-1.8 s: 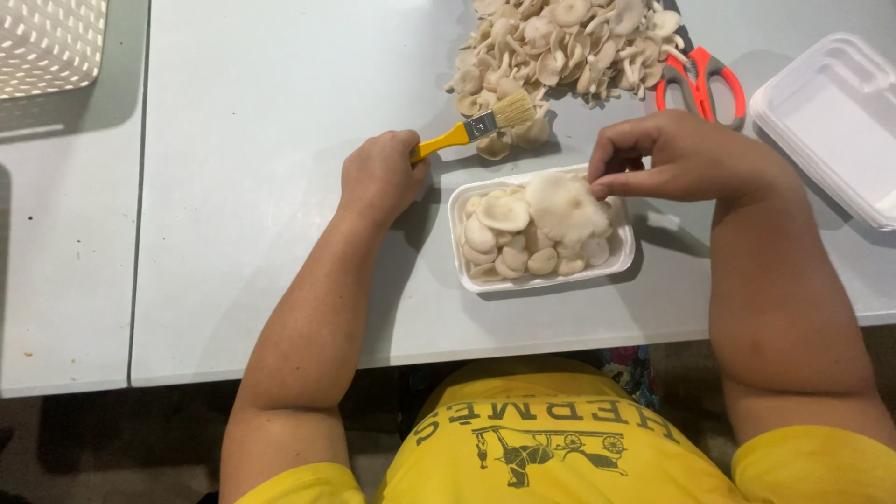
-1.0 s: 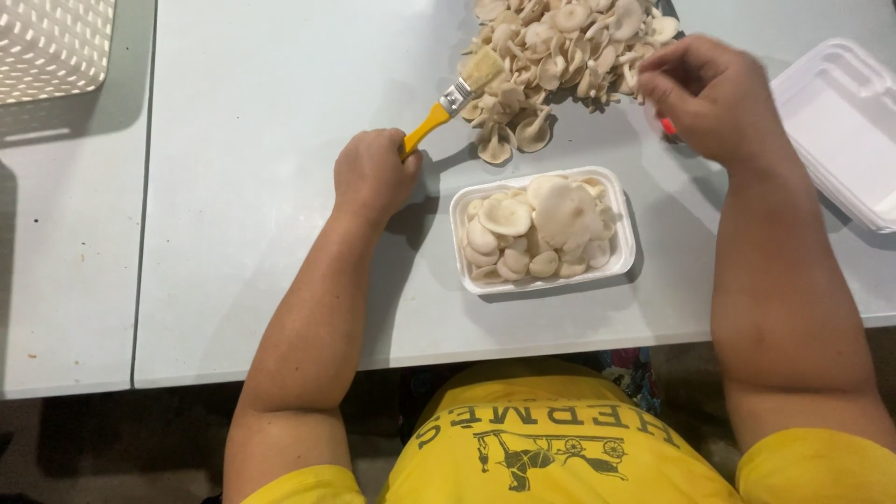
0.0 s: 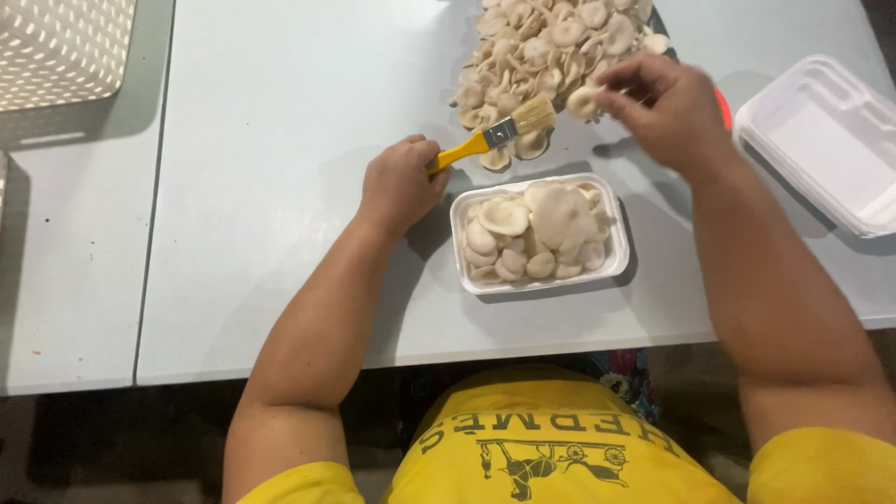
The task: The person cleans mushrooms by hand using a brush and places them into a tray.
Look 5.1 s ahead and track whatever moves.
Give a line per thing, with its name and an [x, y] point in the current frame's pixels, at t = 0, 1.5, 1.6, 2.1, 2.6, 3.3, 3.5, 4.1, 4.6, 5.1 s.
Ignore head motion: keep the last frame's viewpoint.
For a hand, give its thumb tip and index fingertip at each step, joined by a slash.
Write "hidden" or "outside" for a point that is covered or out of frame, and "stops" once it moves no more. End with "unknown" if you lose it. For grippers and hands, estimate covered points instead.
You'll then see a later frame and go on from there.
yellow-handled brush: [490, 137] [500, 153] [493, 149] [496, 152] [491, 151] [488, 151] [487, 149] [493, 153] [486, 147] [477, 138]
small cream oyster mushroom: [585, 102] [564, 133] [554, 123] [559, 129] [564, 124] [552, 131] [551, 131] [555, 134] [555, 133] [562, 128]
left hand: [441, 170]/[426, 177] [449, 178]/[447, 172] [442, 175]/[440, 170] [444, 177]/[442, 172] [438, 176]/[438, 170] [436, 179]/[436, 170] [435, 177]/[436, 168] [440, 178]/[439, 171] [433, 175]/[434, 166] [426, 171]/[426, 165]
right hand: [598, 99]/[600, 88] [568, 135]/[564, 123] [566, 132]/[567, 118] [565, 137]/[563, 124] [577, 129]/[578, 113] [569, 139]/[566, 127] [568, 139]/[565, 128] [569, 142]/[563, 131] [572, 139]/[568, 127] [578, 132]/[575, 119]

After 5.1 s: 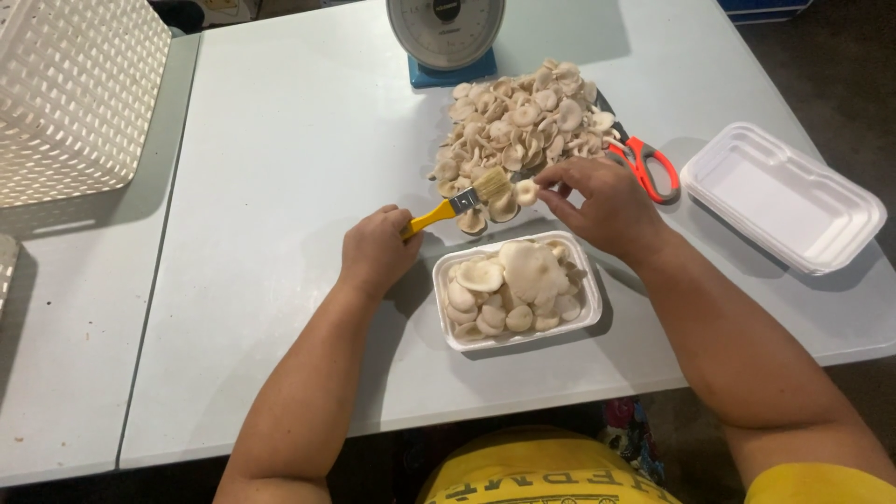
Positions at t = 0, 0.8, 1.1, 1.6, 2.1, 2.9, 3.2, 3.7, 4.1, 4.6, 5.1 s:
yellow-handled brush: [456, 204] [469, 216] [463, 211] [472, 221] [462, 212] [469, 218] [462, 211] [449, 205] [449, 206] [446, 201] [438, 194]
small cream oyster mushroom: [526, 192] [520, 194] [527, 189] [519, 198] [525, 190] [525, 190] [531, 192] [557, 246] stops
right hand: [541, 195]/[537, 184] [536, 200]/[532, 189] [539, 195]/[534, 182] [535, 202]/[529, 191] [540, 196]/[536, 184] [538, 195]/[533, 184] [548, 202]/[545, 191] [576, 253]/[581, 247] [574, 263]/[578, 262] [583, 199]/[586, 192] [521, 198]/[507, 182]

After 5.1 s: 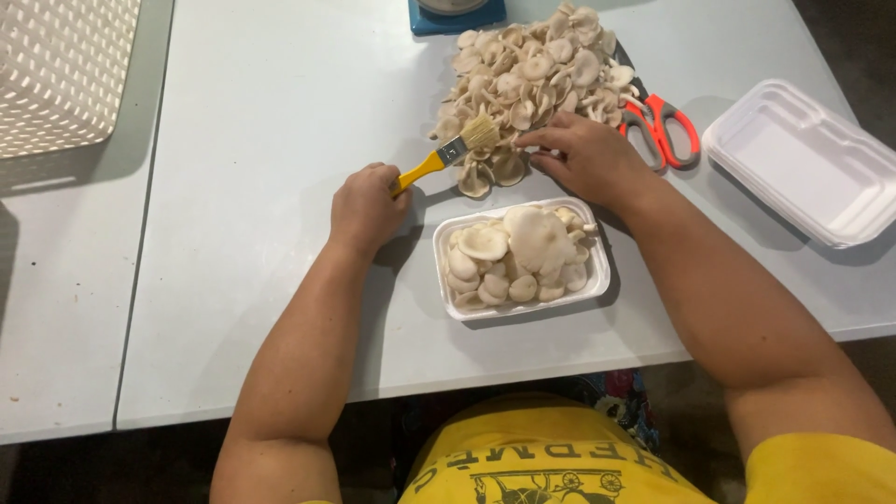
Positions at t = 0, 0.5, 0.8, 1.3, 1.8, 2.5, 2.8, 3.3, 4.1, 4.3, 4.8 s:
yellow-handled brush: [444, 155] [459, 164] [466, 150] [468, 155] [475, 164] [469, 162] [457, 159] [454, 159] [448, 155] [471, 168] [451, 159]
round-capped oyster mushroom: [508, 169] [533, 147] [558, 109] [535, 122] [521, 143] [523, 142] [532, 133] [533, 134] [538, 129] [525, 144] [546, 122]
left hand: [400, 192]/[400, 196] [413, 193]/[411, 191] [422, 179]/[409, 186] [424, 180]/[415, 183] [426, 186]/[425, 184] [423, 190]/[418, 190] [412, 190]/[410, 190] [410, 192]/[406, 188] [405, 188]/[402, 187] [425, 196]/[420, 193] [404, 189]/[400, 187]
right hand: [533, 161]/[519, 144] [553, 149]/[546, 136] [563, 119]/[567, 106] [560, 126]/[554, 118] [540, 146]/[540, 132] [546, 149]/[546, 139] [555, 140]/[556, 129] [558, 141]/[555, 130] [559, 141]/[559, 130] [549, 153]/[549, 144] [563, 139]/[563, 127]

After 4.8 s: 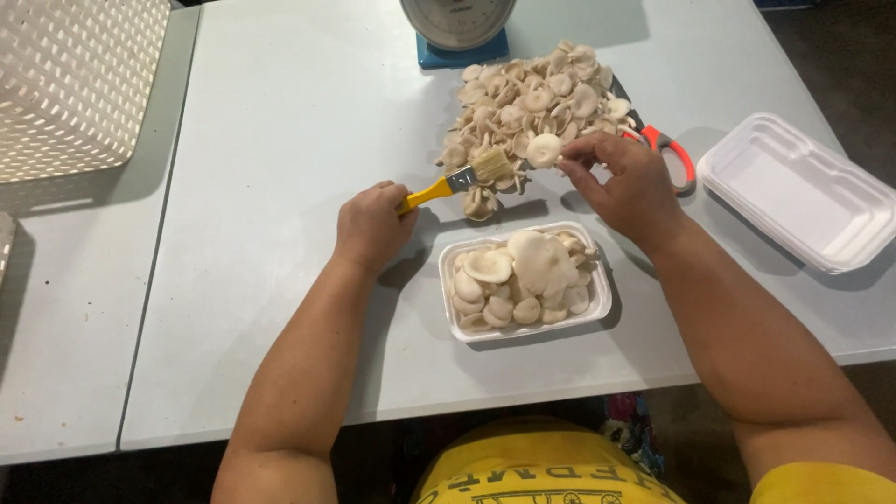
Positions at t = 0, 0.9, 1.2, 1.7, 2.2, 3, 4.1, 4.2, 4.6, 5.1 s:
yellow-handled brush: [454, 182] [459, 186] [474, 196] [468, 193] [445, 177] [452, 181] [472, 195] [464, 190] [479, 200] [448, 179]
round-capped oyster mushroom: [545, 150] [539, 159] [529, 165] [531, 165] [537, 156] [535, 160] [526, 171] [529, 165] [525, 165] [542, 148]
left hand: [408, 210]/[405, 209] [412, 208]/[409, 208] [424, 210]/[420, 212] [423, 211]/[416, 210] [401, 204]/[399, 206] [406, 207]/[405, 207] [424, 215]/[421, 214] [418, 211]/[415, 212] [431, 213]/[428, 216] [404, 209]/[391, 213]
right hand: [561, 165]/[561, 153] [553, 173]/[555, 161] [545, 179]/[548, 168] [547, 180]/[548, 169] [554, 169]/[556, 159] [556, 170]/[554, 161] [547, 177]/[545, 168] [551, 174]/[548, 165] [546, 176]/[545, 169] [567, 157]/[575, 153]

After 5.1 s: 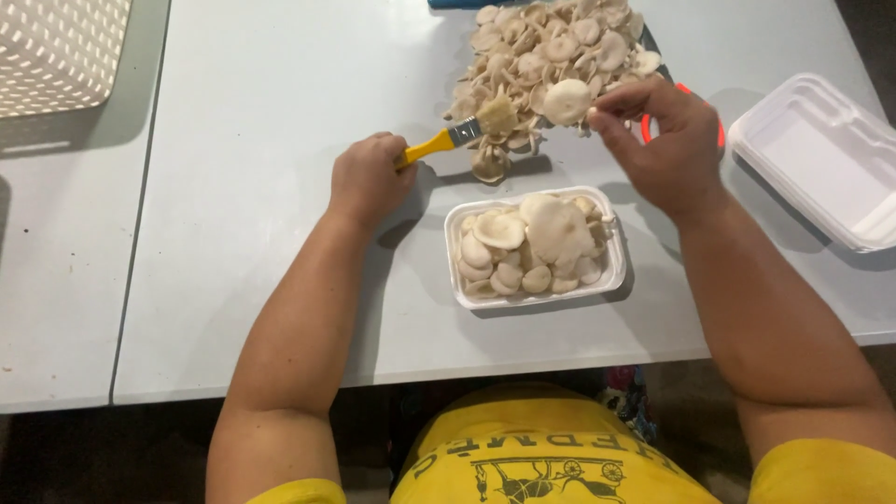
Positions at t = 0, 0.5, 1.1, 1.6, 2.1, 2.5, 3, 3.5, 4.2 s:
yellow-handled brush: [456, 136] [458, 141] [460, 141] [459, 141] [428, 111] [429, 110] [434, 116] [442, 122] [476, 144]
round-capped oyster mushroom: [567, 102] [603, 260] [596, 268] stops
cupped cream oyster mushroom: [489, 165] [489, 165] [489, 165] [489, 165] [489, 165] [489, 165] [482, 170] [563, 109] [559, 128]
left hand: [408, 167]/[394, 170] [405, 170]/[392, 176] [405, 172]/[393, 178] [406, 171]/[392, 177] [385, 157]/[371, 166] [388, 156]/[373, 166] [389, 162]/[374, 170] [392, 164]/[379, 170] [423, 171]/[412, 176]
right hand: [593, 114]/[603, 110] [635, 242]/[627, 249] [616, 250]/[610, 252] [634, 237]/[625, 229] [609, 126]/[608, 119] [503, 154]/[500, 150] [486, 165]/[483, 160] [585, 102]/[571, 97] [580, 123]/[573, 120]

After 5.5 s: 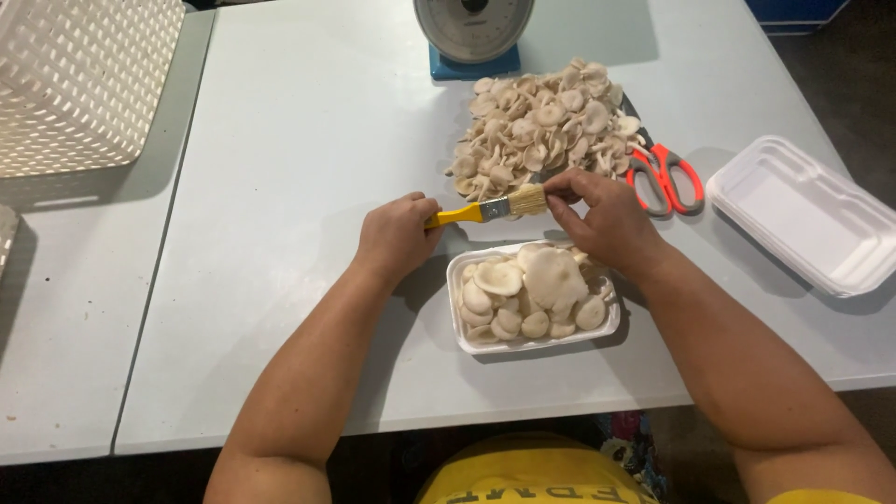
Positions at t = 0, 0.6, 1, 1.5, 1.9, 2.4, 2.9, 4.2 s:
yellow-handled brush: [484, 210] [483, 211] [458, 191] [485, 210] [468, 198] [464, 195] [482, 206] [482, 208]
cupped cream oyster mushroom: [536, 197] [534, 199] [547, 179] [535, 192] [542, 183] [544, 180] [534, 190] [534, 193]
left hand: [432, 225]/[435, 220] [431, 226]/[435, 220] [410, 218]/[412, 213] [433, 224]/[438, 218] [418, 218]/[421, 213] [414, 219]/[417, 212] [428, 222]/[430, 217] [432, 224]/[434, 219]
right hand: [545, 201]/[542, 190] [540, 206]/[539, 192] [562, 186]/[561, 176] [544, 200]/[543, 190] [558, 190]/[559, 181] [558, 189]/[559, 179] [547, 200]/[545, 192] [542, 204]/[541, 193]

